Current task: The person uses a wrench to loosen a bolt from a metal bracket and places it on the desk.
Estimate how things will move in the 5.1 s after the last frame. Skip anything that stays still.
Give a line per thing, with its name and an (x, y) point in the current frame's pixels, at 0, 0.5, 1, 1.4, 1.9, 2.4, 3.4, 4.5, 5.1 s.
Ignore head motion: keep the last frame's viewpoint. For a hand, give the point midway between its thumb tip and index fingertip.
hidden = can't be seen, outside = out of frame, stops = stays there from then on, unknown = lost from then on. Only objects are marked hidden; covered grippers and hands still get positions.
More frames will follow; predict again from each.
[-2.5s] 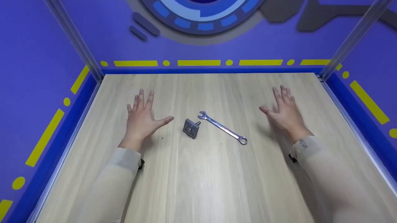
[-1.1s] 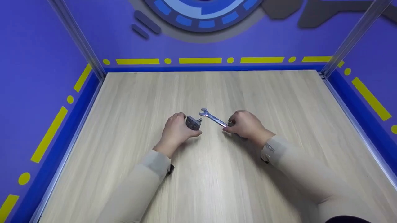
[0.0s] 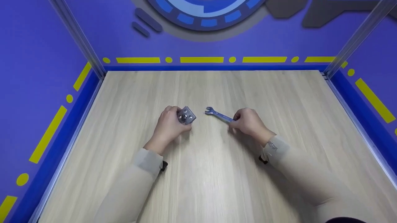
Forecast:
silver combination wrench: (228, 120) (228, 114) (221, 122) (218, 124) (225, 135) (230, 134) (218, 116) (232, 130) (232, 111)
square metal bracket with holes: (187, 116) (187, 114) (189, 115) (192, 118) (200, 145) (198, 155) (193, 112) (206, 142) (197, 109)
silver hex bolt: (184, 117) (187, 113) (190, 114) (193, 116) (201, 143) (199, 153) (194, 110) (207, 141) (198, 107)
left hand: (188, 121) (189, 118) (193, 119) (196, 121) (202, 149) (201, 159) (196, 115) (208, 142) (198, 113)
right hand: (234, 126) (235, 121) (228, 128) (226, 130) (232, 137) (237, 136) (226, 122) (240, 130) (239, 115)

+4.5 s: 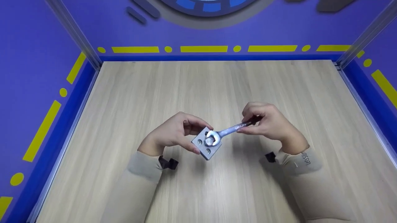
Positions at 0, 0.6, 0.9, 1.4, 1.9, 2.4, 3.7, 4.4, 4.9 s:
silver combination wrench: (236, 128) (236, 107) (227, 111) (227, 111) (223, 114) (231, 115) (228, 107) (231, 116) (233, 144)
square metal bracket with holes: (207, 143) (198, 106) (197, 104) (193, 102) (195, 104) (202, 115) (198, 100) (204, 117) (209, 166)
silver hex bolt: (209, 142) (199, 104) (199, 102) (195, 100) (198, 102) (205, 113) (202, 98) (207, 115) (213, 164)
left hand: (209, 142) (199, 110) (199, 108) (197, 107) (199, 108) (204, 117) (201, 103) (206, 121) (211, 164)
right hand: (244, 129) (244, 113) (237, 118) (234, 118) (231, 120) (239, 120) (236, 114) (239, 122) (241, 144)

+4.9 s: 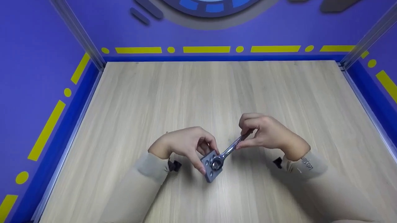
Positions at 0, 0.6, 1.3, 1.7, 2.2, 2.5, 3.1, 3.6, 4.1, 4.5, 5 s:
silver combination wrench: (235, 144) (253, 119) (292, 89) (307, 89) (311, 94) (311, 97) (315, 100) stops
square metal bracket with holes: (212, 166) (204, 157) (199, 142) (193, 138) (189, 133) (189, 131) (192, 119) (203, 105) (207, 91) (212, 96) (212, 100)
silver hex bolt: (215, 165) (207, 157) (202, 142) (196, 137) (192, 131) (191, 130) (194, 117) (205, 102) (209, 90) (214, 96) (216, 100)
left hand: (213, 165) (206, 157) (201, 143) (195, 139) (191, 134) (190, 132) (194, 121) (205, 105) (208, 90) (214, 97) (216, 100)
right hand: (244, 144) (258, 121) (296, 95) (310, 96) (315, 101) (316, 104) (297, 82) (254, 81) (226, 86) (219, 97) (218, 103)

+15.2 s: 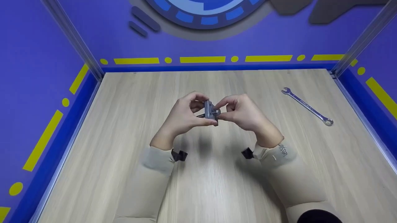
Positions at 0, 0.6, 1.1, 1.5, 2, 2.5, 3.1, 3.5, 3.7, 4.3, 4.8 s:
right hand: (218, 116) (222, 117) (218, 117) (218, 116) (222, 116) (218, 116) (224, 114) (218, 116) (218, 115) (222, 108) (219, 115)

